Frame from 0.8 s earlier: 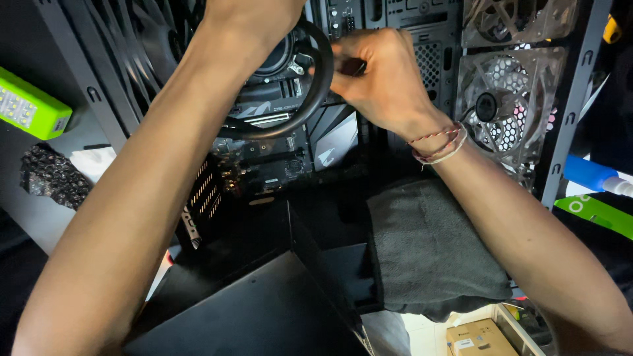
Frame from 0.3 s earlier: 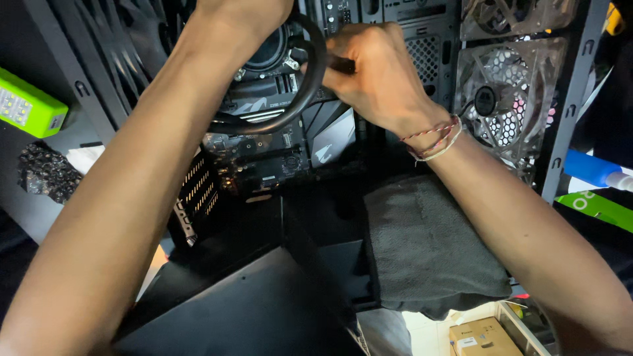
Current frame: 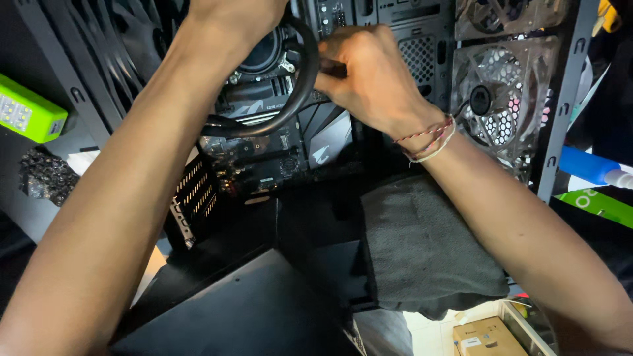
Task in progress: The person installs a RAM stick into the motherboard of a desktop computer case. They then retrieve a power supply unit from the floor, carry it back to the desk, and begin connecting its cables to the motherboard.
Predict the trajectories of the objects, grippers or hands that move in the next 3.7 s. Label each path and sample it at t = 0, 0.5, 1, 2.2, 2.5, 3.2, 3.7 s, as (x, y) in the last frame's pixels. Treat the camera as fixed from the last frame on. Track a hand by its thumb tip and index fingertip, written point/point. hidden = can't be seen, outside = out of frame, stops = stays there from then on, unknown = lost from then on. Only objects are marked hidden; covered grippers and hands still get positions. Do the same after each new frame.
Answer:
black RAM stick: (308, 15) (293, 1) (294, 4) (301, 18) (300, 18) (302, 20) (305, 20)
right hand: (302, 77)/(320, 79) (302, 89)/(321, 82) (300, 86)/(302, 60) (320, 102)/(320, 55) (319, 102)/(327, 59) (317, 102)/(324, 61) (320, 98)/(327, 65)

